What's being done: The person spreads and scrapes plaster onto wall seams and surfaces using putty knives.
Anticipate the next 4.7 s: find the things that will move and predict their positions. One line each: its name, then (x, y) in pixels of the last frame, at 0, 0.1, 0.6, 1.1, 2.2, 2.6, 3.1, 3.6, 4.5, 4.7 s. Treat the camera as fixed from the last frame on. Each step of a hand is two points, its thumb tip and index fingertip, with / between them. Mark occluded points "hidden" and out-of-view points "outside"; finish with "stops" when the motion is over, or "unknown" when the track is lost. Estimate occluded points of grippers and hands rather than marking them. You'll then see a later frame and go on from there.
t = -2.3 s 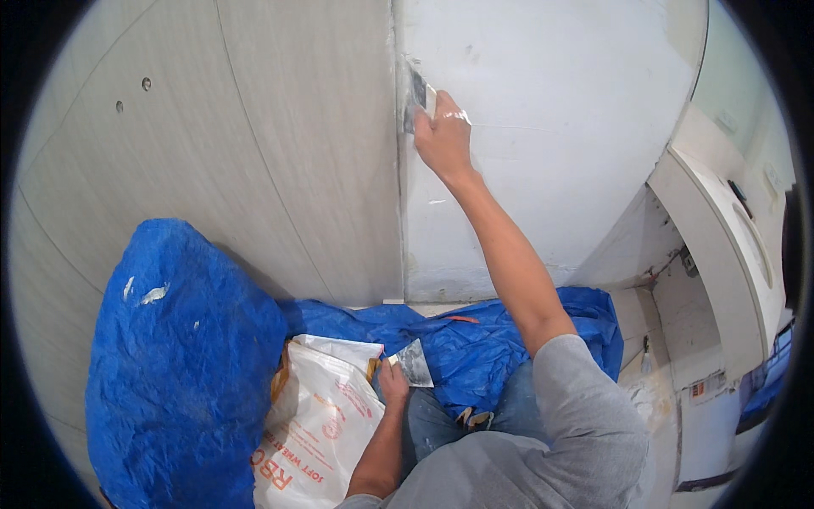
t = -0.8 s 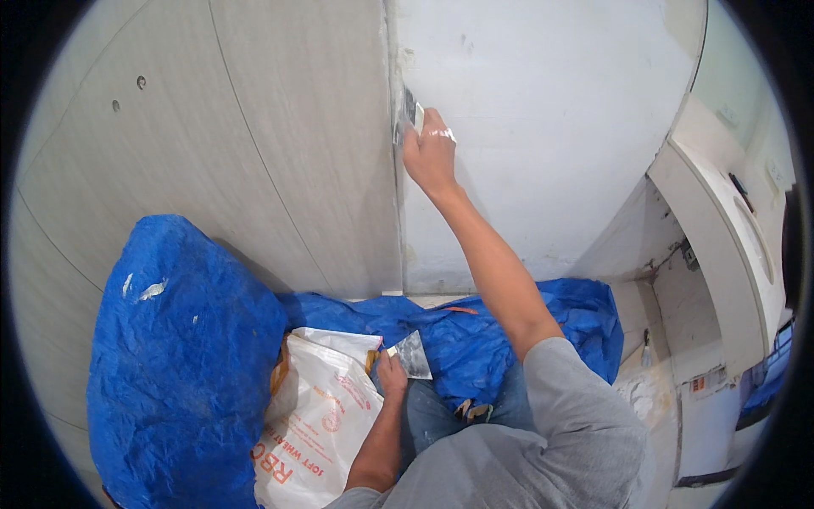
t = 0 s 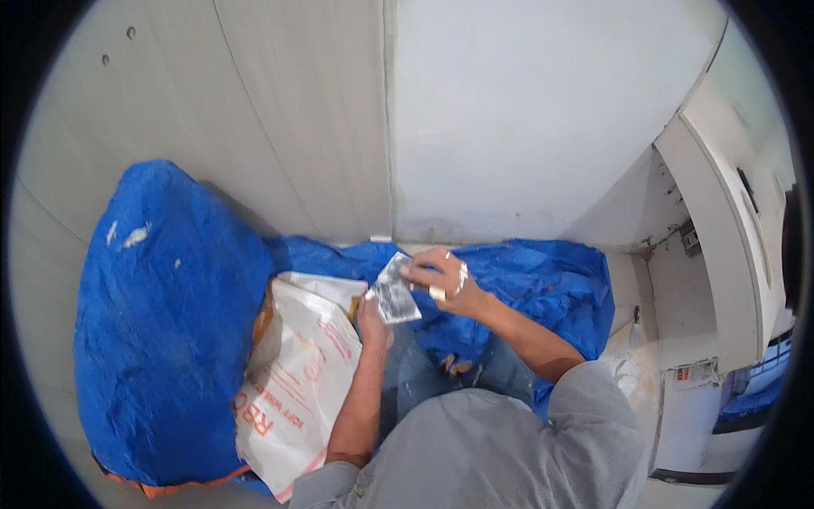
metal putty knife with cream handle: (404, 285) (406, 315) (452, 268) (455, 248) (379, 92) (394, 99) (385, 95) (388, 105) (388, 122) (379, 122)
wide metal putty knife with cream handle: (389, 291) (386, 282) (397, 294) (355, 261) (384, 308) stops
left hand: (374, 297)/(382, 286) (371, 298)/(385, 285) (371, 287)/(379, 279) (332, 267)/(335, 260) (370, 305)/(357, 298) (373, 305)/(359, 298) stops
right hand: (420, 284)/(406, 270) (415, 321)/(401, 310) (480, 269)/(451, 267) (464, 253)/(452, 245) (380, 105)/(383, 86) (396, 113)/(397, 98) (388, 106)/(389, 91) (392, 116)/(393, 103) (389, 133)/(392, 117) (382, 134)/(386, 121)

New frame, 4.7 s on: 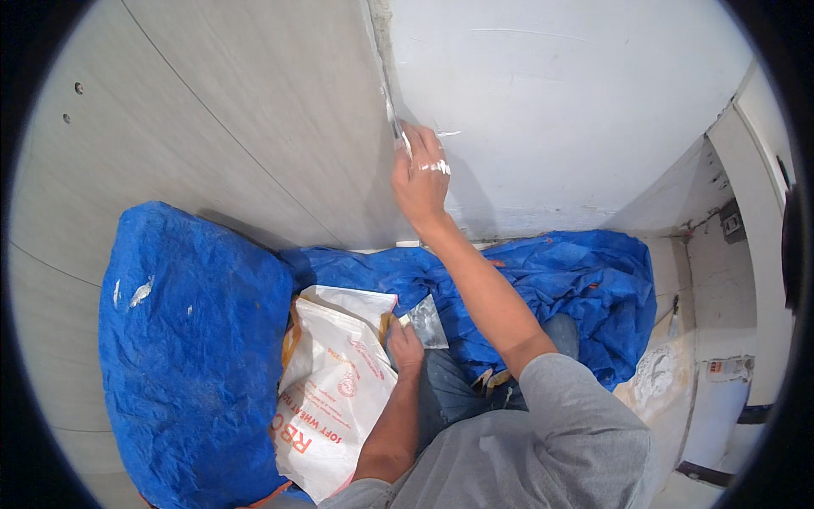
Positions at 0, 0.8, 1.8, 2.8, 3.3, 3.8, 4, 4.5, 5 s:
metal putty knife with cream handle: (397, 129) (411, 156) (407, 162) (423, 188) (426, 198) (414, 205) stops
right hand: (403, 144)/(405, 126) (414, 164)/(413, 145) (415, 173)/(414, 153) (426, 193)/(425, 175) (431, 205)/(430, 190) (414, 214)/(416, 192) stops

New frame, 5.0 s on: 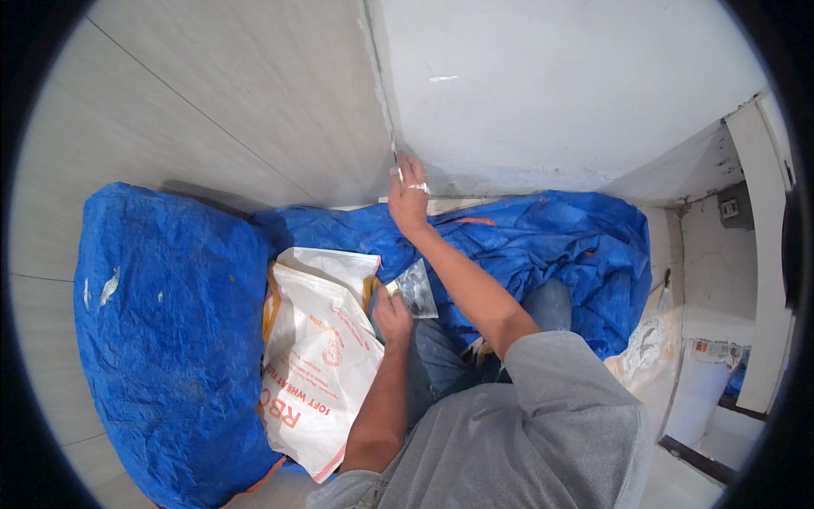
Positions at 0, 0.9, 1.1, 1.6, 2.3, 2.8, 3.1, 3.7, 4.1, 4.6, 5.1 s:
metal putty knife with cream handle: (398, 165) (401, 184) (409, 179) (400, 187) (421, 183) (432, 333) (459, 332) (503, 310) (495, 309) (502, 128) (470, 127)
wide metal putty knife with cream handle: (412, 290) (411, 291) (412, 291) (412, 292) (412, 286) (413, 283) (418, 302) (434, 326) (436, 302) (410, 298) (418, 295)
left hand: (395, 292)/(390, 290) (395, 293)/(390, 289) (396, 292)/(391, 290) (397, 293)/(393, 295) (394, 287)/(389, 284) (400, 299)/(403, 288) (405, 315)/(410, 297) (405, 333)/(411, 325) (407, 307)/(408, 297) (389, 306)/(386, 297) (401, 300)/(400, 296)
right hand: (398, 173)/(400, 152) (400, 188)/(401, 167) (410, 187)/(411, 170) (400, 193)/(404, 173) (419, 197)/(419, 183) (445, 338)/(429, 325) (475, 342)/(457, 332) (521, 316)/(493, 315) (514, 322)/(485, 324) (516, 150)/(506, 123) (477, 137)/(456, 114)

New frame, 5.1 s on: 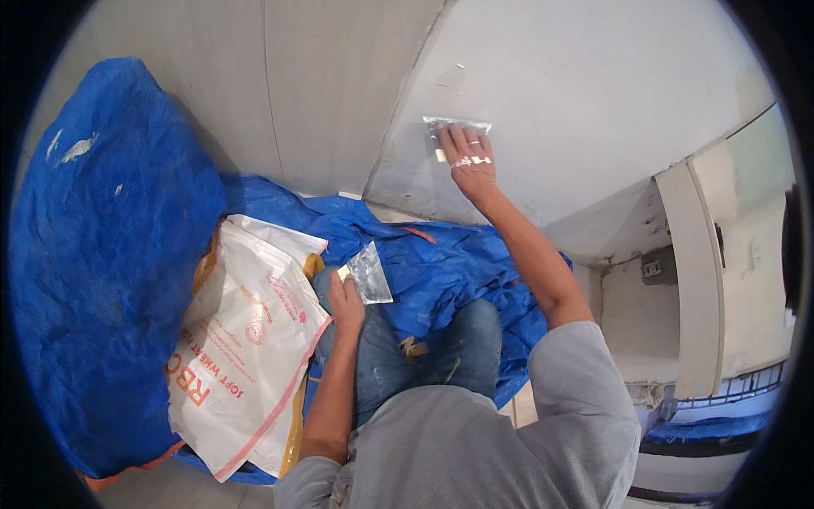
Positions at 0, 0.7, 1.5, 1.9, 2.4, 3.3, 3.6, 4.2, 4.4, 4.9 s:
metal putty knife with cream handle: (454, 135) (459, 98) (467, 127) (474, 118) (467, 124) (579, 148) (626, 108) (548, 50) (474, 72) (479, 74)
right hand: (457, 145)/(447, 121) (458, 118)/(448, 95) (463, 137)/(454, 118) (472, 132)/(458, 111) (464, 141)/(450, 122) (588, 153)/(589, 152) (633, 109)/(632, 107) (563, 58)/(566, 53) (497, 72)/(497, 67) (489, 90)/(485, 79)

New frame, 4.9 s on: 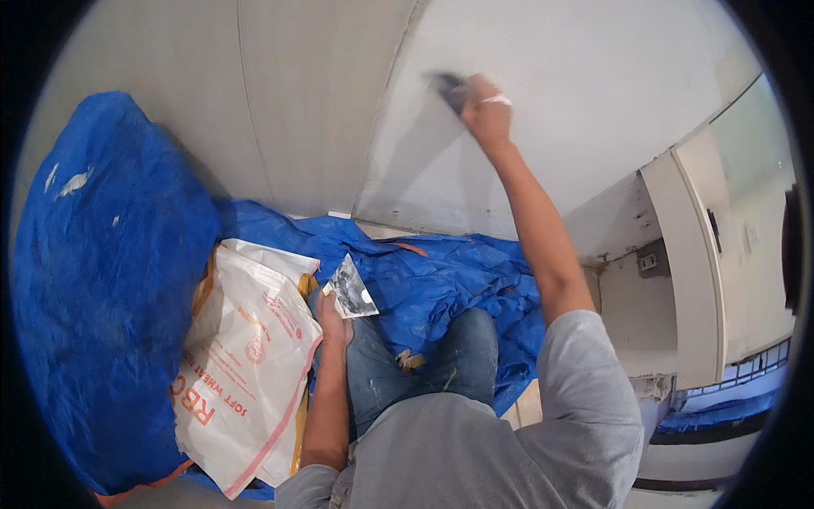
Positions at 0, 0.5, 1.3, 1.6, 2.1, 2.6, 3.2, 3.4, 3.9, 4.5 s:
metal putty knife with cream handle: (453, 90) (424, 139) (479, 114) (408, 161) (506, 295) (501, 246) (515, 237) (512, 253) (541, 274) (563, 299)
wide metal putty knife with cream handle: (348, 289) (348, 293) (343, 292) (343, 291) (340, 287) (322, 309) (317, 312) (337, 303) (479, 262) (534, 263)
left hand: (332, 292)/(336, 283) (332, 293)/(336, 283) (328, 294)/(331, 286) (328, 292)/(332, 283) (327, 286)/(331, 275) (311, 305)/(313, 293) (308, 298)/(310, 297) (327, 288)/(330, 288) (470, 253)/(472, 243) (536, 248)/(528, 235)
right hand: (463, 104)/(459, 94) (442, 137)/(434, 130) (484, 118)/(490, 112) (422, 158)/(424, 149) (510, 293)/(507, 292) (508, 244)/(507, 243) (521, 243)/(518, 241) (517, 259)/(514, 258) (546, 279)/(544, 274) (571, 312)/(567, 300)

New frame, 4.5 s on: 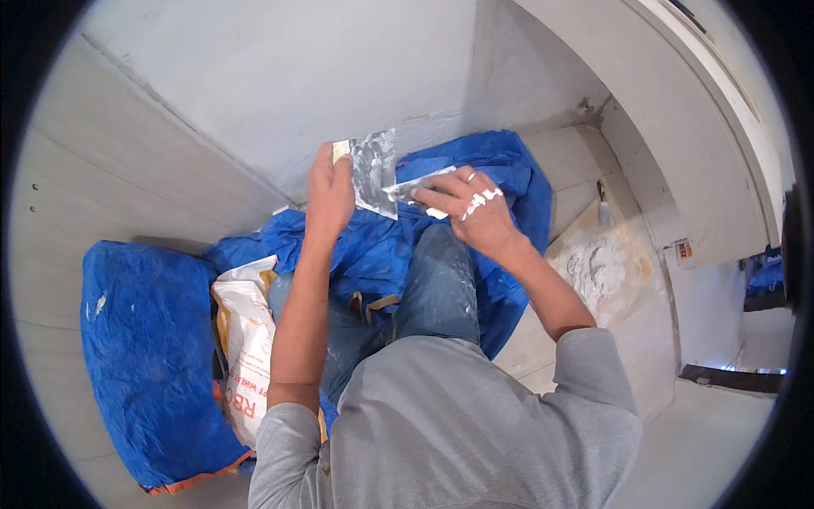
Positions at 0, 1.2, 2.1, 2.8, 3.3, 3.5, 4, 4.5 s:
metal putty knife with cream handle: (422, 190) outside (467, 229) (302, 200) (304, 206) (324, 230) (292, 223) (292, 223)
wide metal putty knife with cream handle: (369, 169) (271, 304) (305, 261) (295, 269) stops
left hand: (345, 157)/(346, 146) (257, 312)/(253, 303) (285, 264)/(285, 258) (280, 274)/(282, 277) stops
right hand: (454, 199)/(424, 189) (469, 16)/(483, 4) (495, 235)/(493, 232) (327, 201)/(328, 201) (339, 208)/(336, 210) (357, 227)/(354, 230) (326, 195)/(329, 182) (318, 202)/(334, 189)

